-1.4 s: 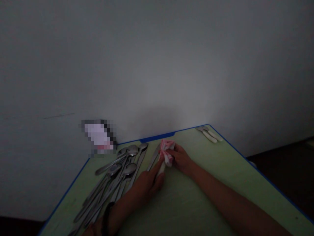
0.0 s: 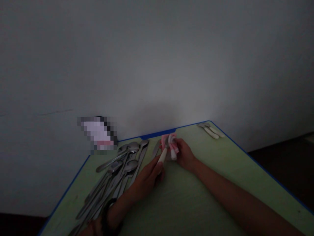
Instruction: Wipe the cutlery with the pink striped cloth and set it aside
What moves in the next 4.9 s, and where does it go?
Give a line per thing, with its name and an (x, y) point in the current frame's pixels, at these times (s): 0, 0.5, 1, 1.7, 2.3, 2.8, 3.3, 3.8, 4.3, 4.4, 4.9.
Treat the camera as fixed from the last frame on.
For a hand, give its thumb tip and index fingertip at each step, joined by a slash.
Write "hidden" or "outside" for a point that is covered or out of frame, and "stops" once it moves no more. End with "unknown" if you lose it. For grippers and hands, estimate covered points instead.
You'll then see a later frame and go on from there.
fork with cream handle: (164, 153) (164, 159) (165, 161) (166, 156) stops
left hand: (163, 164)/(168, 167) (165, 168)/(167, 174) (167, 169)/(165, 179) (165, 166)/(166, 178) (166, 167)/(164, 180) (167, 170)/(165, 182) stops
right hand: (172, 139)/(165, 143) (167, 148)/(165, 142) (168, 143)/(165, 144) (170, 147)/(166, 144) (168, 142)/(164, 144) (169, 140)/(164, 147) (167, 145)/(164, 147) (167, 143)/(163, 148) (167, 146)/(162, 148) stops

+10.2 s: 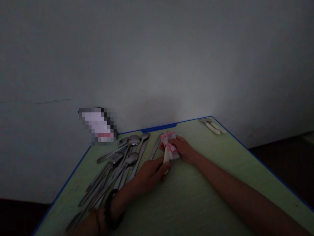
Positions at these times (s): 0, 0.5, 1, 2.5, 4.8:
fork with cream handle: (166, 152) (166, 152) (166, 152) (166, 152) (164, 143)
left hand: (170, 164)/(166, 174) (170, 164)/(166, 174) (169, 164)/(166, 174) (170, 164)/(166, 174) (160, 151)/(161, 165)
right hand: (169, 142)/(165, 143) (168, 142)/(165, 142) (168, 142)/(164, 143) (168, 143)/(165, 143) (174, 131)/(168, 135)

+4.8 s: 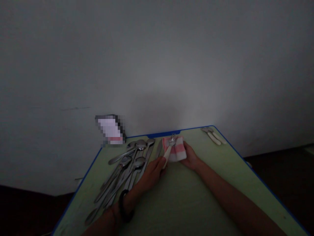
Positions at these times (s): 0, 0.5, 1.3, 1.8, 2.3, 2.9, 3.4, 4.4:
fork with cream handle: (168, 151) (168, 151) (167, 155) (168, 154) (168, 153) (167, 157) stops
left hand: (165, 158)/(165, 171) (165, 158)/(165, 172) (167, 161)/(167, 170) (168, 162)/(164, 176) (165, 160)/(163, 175) (169, 164)/(166, 175) (169, 165)/(166, 176) (167, 163)/(165, 178)
right hand: (178, 140)/(172, 142) (180, 138)/(174, 140) (174, 146)/(172, 142) (175, 145)/(173, 142) (177, 143)/(176, 143) (174, 143)/(171, 144) stops

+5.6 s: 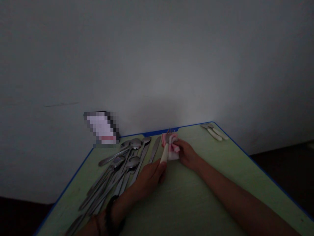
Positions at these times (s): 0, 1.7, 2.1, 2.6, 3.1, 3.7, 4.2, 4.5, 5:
fork with cream handle: (166, 150) (167, 155) (166, 155) (160, 146) (163, 152) (169, 155) (167, 147) (172, 150) (170, 156)
pink striped cloth: (171, 146) (173, 143) (171, 145) (176, 140) (175, 141) (172, 145) (174, 145) (176, 142) (172, 144)
left hand: (165, 163)/(163, 179) (161, 174)/(161, 183) (161, 167)/(164, 177) (158, 159)/(163, 161) (164, 173)/(167, 167) (169, 172)/(175, 167) (166, 163)/(164, 151) (168, 167)/(170, 157) (170, 171)/(170, 162)
right hand: (172, 143)/(171, 142) (174, 138)/(171, 139) (172, 139)/(170, 144) (181, 133)/(174, 135) (181, 132)/(171, 136) (174, 138)/(169, 142) (177, 135)/(169, 140) (180, 133)/(173, 136) (172, 139)/(168, 140)

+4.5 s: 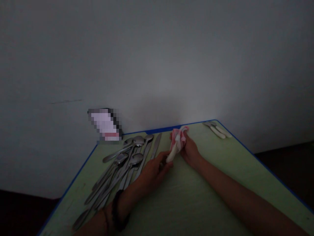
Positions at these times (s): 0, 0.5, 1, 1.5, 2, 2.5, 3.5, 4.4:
fork with cream handle: (175, 147) (173, 153) (173, 153) (173, 151) (173, 148) (172, 147) (172, 155) (171, 154)
pink striped cloth: (179, 139) (175, 141) (174, 141) (176, 140) (179, 138) (179, 139) (174, 144) (174, 142)
left hand: (171, 164)/(173, 154) (173, 167)/(173, 159) (174, 169)/(174, 161) (172, 165)/(173, 159) (170, 163)/(171, 166) (171, 162)/(171, 165) (171, 167)/(170, 173) (171, 166)/(167, 175)
right hand: (183, 130)/(176, 134) (175, 136)/(171, 137) (175, 137)/(171, 139) (177, 134)/(172, 136) (182, 131)/(178, 135) (184, 131)/(179, 132) (176, 136)/(175, 138) (177, 136)/(176, 138)

